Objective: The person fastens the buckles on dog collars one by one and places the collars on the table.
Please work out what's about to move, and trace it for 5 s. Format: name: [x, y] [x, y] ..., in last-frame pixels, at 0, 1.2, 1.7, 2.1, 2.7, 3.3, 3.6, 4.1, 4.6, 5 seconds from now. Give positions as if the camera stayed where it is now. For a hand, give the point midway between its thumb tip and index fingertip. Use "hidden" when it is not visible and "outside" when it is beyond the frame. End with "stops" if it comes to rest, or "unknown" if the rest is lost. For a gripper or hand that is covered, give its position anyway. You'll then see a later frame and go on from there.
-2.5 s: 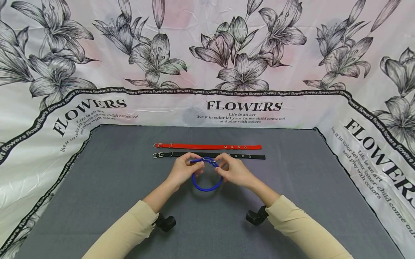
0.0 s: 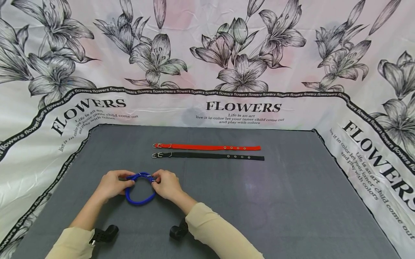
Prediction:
blue dog collar: [140, 203] [151, 198] stops
left hand: [140, 178] [155, 157] [175, 147] [180, 147] [177, 151] [177, 154] [176, 155] [176, 155] [174, 148] [175, 148]
right hand: [157, 179] [189, 158] [211, 151] [226, 149] [243, 153] [247, 155] [248, 157] [248, 157] [248, 155] [249, 151]

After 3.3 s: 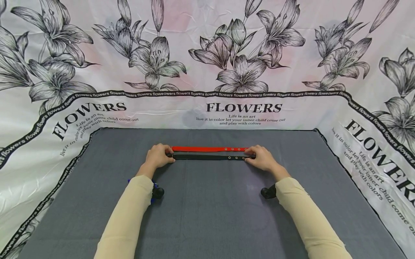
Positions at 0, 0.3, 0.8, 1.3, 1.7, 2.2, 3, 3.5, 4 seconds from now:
black dog collar: [210, 157] [210, 157] [209, 157] [209, 152] [209, 152] [208, 155] [206, 157] [205, 157] [204, 170]
left hand: [178, 156] [177, 157] [177, 157] [175, 151] [175, 150] [169, 154] [164, 146] [167, 144] [172, 143]
right hand: [248, 156] [249, 158] [249, 158] [249, 156] [250, 152] [251, 154] [251, 149] [248, 142] [243, 138]

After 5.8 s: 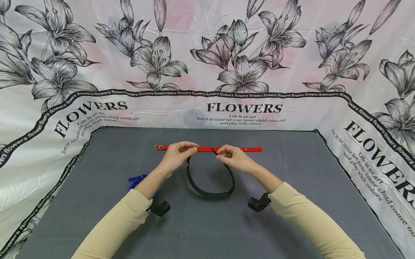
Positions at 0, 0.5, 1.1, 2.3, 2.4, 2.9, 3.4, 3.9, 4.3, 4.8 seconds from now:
left hand: [201, 147] [207, 152] [210, 156] [207, 154] [208, 155] [208, 154] [207, 152] [209, 153] [204, 146] [204, 148]
right hand: [219, 156] [215, 161] [215, 162] [216, 164] [215, 164] [215, 163] [214, 161] [211, 159] stops

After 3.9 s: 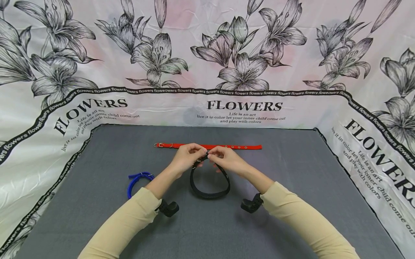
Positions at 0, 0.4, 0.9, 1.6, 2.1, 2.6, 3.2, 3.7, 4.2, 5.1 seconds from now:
left hand: [209, 150] [204, 144] [204, 145] [206, 148] [208, 153] [208, 154] [210, 155] stops
right hand: [211, 156] [212, 156] [213, 154] [212, 154] [214, 151] [216, 149] [215, 149] [216, 154] [219, 158] [214, 160]

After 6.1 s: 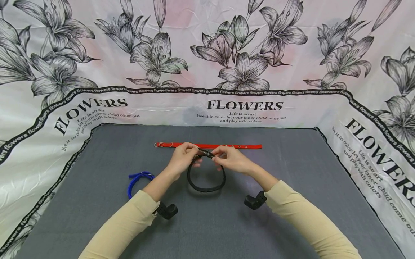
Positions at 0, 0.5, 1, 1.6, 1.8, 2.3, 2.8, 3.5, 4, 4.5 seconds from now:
left hand: [202, 148] [206, 149] [205, 148] [207, 150] [208, 150] [207, 150] [212, 155] stops

